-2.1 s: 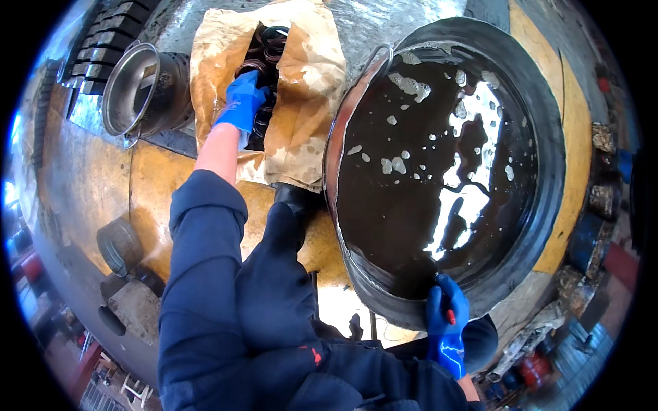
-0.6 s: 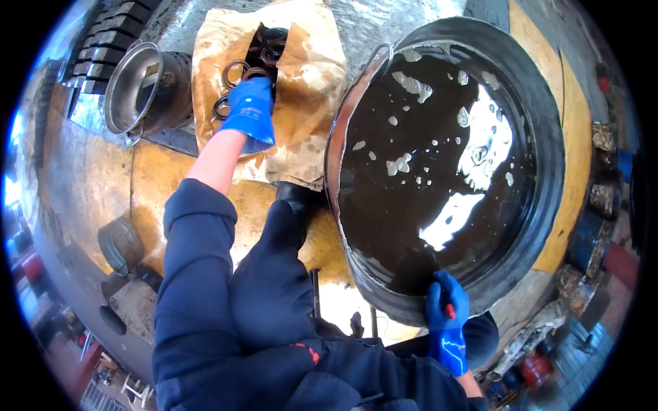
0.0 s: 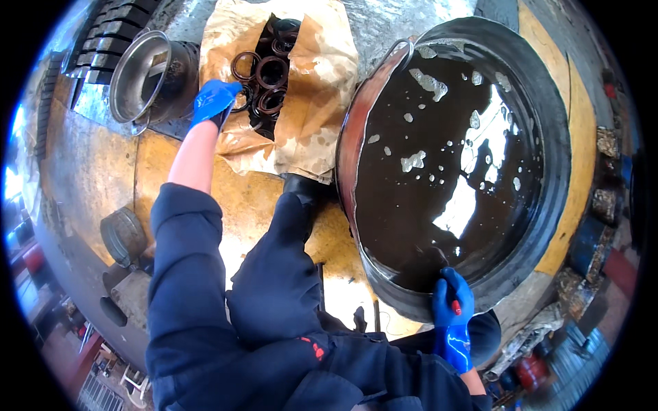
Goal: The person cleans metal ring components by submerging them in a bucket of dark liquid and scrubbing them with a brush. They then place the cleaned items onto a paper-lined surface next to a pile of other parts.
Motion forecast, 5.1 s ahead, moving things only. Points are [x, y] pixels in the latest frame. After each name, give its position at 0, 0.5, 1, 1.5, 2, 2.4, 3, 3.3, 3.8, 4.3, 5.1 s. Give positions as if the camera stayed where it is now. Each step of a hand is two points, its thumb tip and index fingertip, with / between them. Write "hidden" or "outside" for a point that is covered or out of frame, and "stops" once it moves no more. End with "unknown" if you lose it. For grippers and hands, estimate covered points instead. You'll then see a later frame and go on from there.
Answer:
brush with red-tipped black handle: [449, 288] [449, 288] [449, 288] [448, 288] [448, 286] [447, 285] [441, 267] [440, 252] [516, 249] [538, 260] [540, 244]
oil-stained brown wrapping paper: [280, 87] [280, 89] [273, 88] [274, 86] [275, 78] [273, 78] [267, 81] [272, 61] stops
left hand: [242, 86]/[224, 89] [254, 105]/[235, 87] [231, 110]/[228, 104] [225, 108]/[222, 105] [208, 110]/[209, 113] [213, 104]/[210, 110] [227, 97]/[224, 100] [410, 151]/[389, 124] [472, 191]/[458, 140] [481, 161]/[475, 150] [420, 211]/[431, 192]
right hand: [442, 283]/[447, 272] [441, 283]/[446, 272] [441, 282]/[446, 272] [442, 282]/[447, 272] [444, 279]/[448, 270] [442, 277]/[448, 267] [438, 264]/[442, 259] [439, 256]/[439, 252] [519, 249]/[507, 243] [541, 253]/[538, 253] [546, 245]/[531, 237]

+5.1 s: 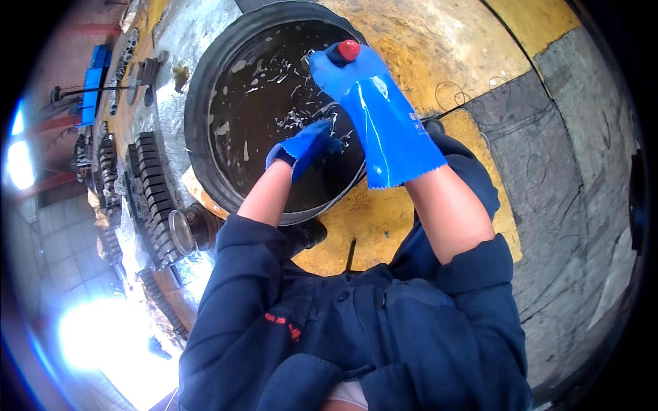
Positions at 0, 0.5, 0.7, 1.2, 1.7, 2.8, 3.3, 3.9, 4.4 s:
brush with red-tipped black handle: [331, 58] [349, 47] [360, 48] [371, 37] [346, 41] [277, 124] [323, 112] [317, 110] [299, 120]
copper-brown metal ring: hidden hidden hidden hidden hidden [246, 161] [293, 143] [259, 150] [262, 152]
left hand: [337, 149]/[336, 130] [304, 91]/[288, 77] [300, 62]/[291, 61] [357, 83]/[359, 75] [372, 109]/[375, 93] [252, 168]/[256, 163] [296, 146]/[296, 142] [265, 160]/[264, 152] [251, 156]/[260, 149]
right hand: [313, 58]/[325, 68] [323, 41]/[326, 45] [340, 39]/[339, 41] [342, 38]/[343, 44] [330, 39]/[333, 48] [272, 126]/[274, 129] [312, 107]/[314, 112] [302, 123]/[306, 121] [282, 129]/[285, 123]

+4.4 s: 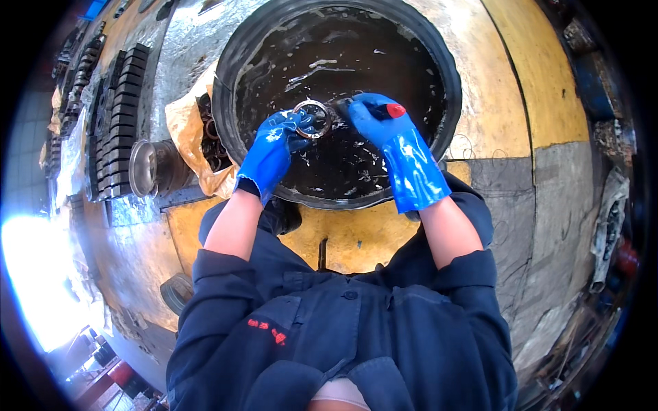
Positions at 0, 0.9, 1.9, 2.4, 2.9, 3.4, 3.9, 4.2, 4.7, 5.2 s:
brush with red-tipped black handle: [368, 110] [372, 103] [366, 116] [352, 121] [363, 116] [363, 111] [349, 123] [345, 132] [370, 116] [379, 103]
copper-brown metal ring: [311, 119] [315, 119] [309, 103] [323, 118] [322, 122] [313, 111] [314, 113] [316, 116] [307, 108] [327, 129]
left hand: [297, 118]/[307, 115] [317, 120]/[314, 111] [290, 104]/[294, 97] [320, 124]/[320, 111] [317, 123]/[316, 122] [305, 111]/[308, 110] [312, 115]/[312, 111] [318, 120]/[318, 118] [306, 111]/[302, 109] [315, 129]/[320, 121]
right hand: [349, 109]/[348, 105] [364, 92]/[358, 103] [344, 111]/[344, 117] [337, 133]/[346, 131] [358, 117]/[365, 116] [351, 102]/[346, 108] [332, 121]/[337, 125] [334, 128]/[331, 119] [367, 108]/[380, 107] [347, 130]/[340, 115]

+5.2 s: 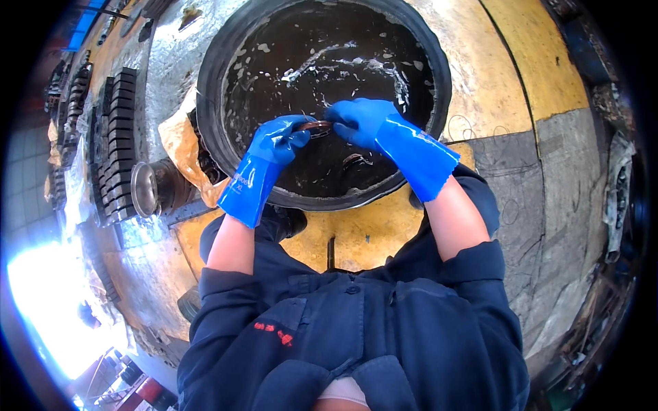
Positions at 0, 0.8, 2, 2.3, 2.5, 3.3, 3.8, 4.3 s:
brush with red-tipped black handle: [361, 97] [374, 69] [374, 69] [374, 69] [374, 69] [374, 69] [345, 73] [318, 78]
copper-brown metal ring: [316, 128] [315, 126] [316, 130] [320, 132] [320, 131] [311, 119] [298, 113] [291, 112]
left hand: [304, 131]/[309, 121] [295, 138]/[309, 123] [312, 140]/[320, 129] [310, 147]/[320, 138] [316, 142]/[321, 132] [305, 122]/[304, 114] [285, 111]/[296, 109] [283, 110]/[293, 104]
right hand: [336, 127]/[327, 113] [321, 130]/[322, 133] [318, 135]/[325, 123] [322, 134]/[327, 128] [323, 127]/[326, 125] [364, 98]/[390, 94] [366, 60]/[370, 64] [333, 71]/[337, 76]

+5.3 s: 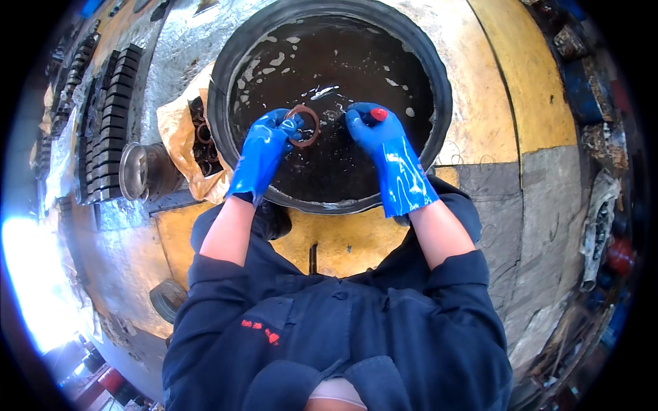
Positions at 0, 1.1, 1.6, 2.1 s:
brush with red-tipped black handle: [365, 117] [359, 124] [342, 125] [344, 122]
right hand: [346, 115]/[345, 115] [343, 123]/[347, 124] [329, 119]/[328, 115] [336, 117]/[342, 126]

